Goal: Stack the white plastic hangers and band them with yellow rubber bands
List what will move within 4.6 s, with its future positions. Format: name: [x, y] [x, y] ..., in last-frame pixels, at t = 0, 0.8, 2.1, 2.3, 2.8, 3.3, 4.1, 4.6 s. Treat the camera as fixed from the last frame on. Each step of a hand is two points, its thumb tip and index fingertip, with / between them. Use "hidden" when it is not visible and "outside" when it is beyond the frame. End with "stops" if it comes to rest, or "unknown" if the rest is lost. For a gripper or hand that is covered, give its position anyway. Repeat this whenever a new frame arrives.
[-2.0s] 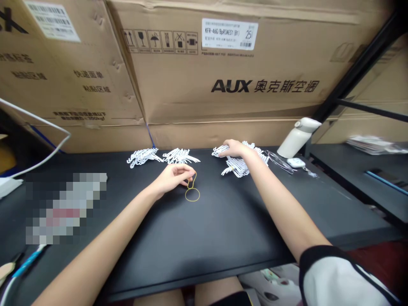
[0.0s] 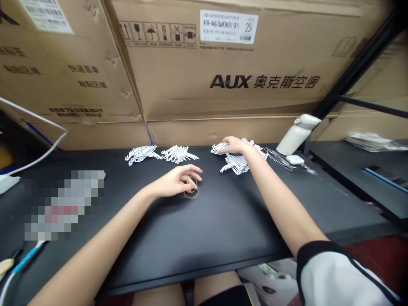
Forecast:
yellow rubber band: [193, 188] [187, 181] [191, 189] [188, 192] [189, 193] [222, 216] stops
yellow rubber band: [191, 193] [191, 193] [191, 193] [191, 193] [189, 194] [222, 217] stops
bunch of white plastic hangers: [221, 148] [221, 148] [221, 148] [221, 148] [221, 148] [221, 148] [193, 165] [200, 176]
left hand: [197, 188]/[203, 175] [191, 181]/[200, 161] [194, 185]/[191, 185] [193, 187]/[190, 186] [193, 188]/[190, 189] [225, 205]/[221, 206] [198, 168]/[199, 161] [206, 178]/[206, 168]
right hand: [220, 153]/[222, 142] [219, 153]/[222, 143] [219, 153]/[222, 142] [220, 153]/[222, 142] [220, 153]/[222, 142] [218, 153]/[222, 142] [199, 177]/[182, 155] [200, 171]/[197, 172]

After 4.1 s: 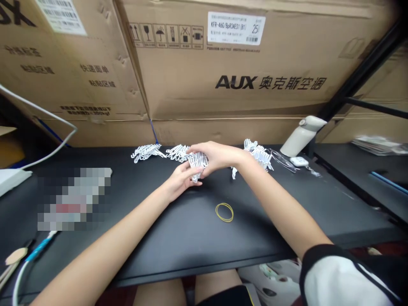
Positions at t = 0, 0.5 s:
bunch of white plastic hangers: [198, 163] [204, 174]
left hand: [203, 167]/[203, 160] [210, 177]/[210, 167]
right hand: [203, 175]/[187, 154] [204, 169]/[201, 171]

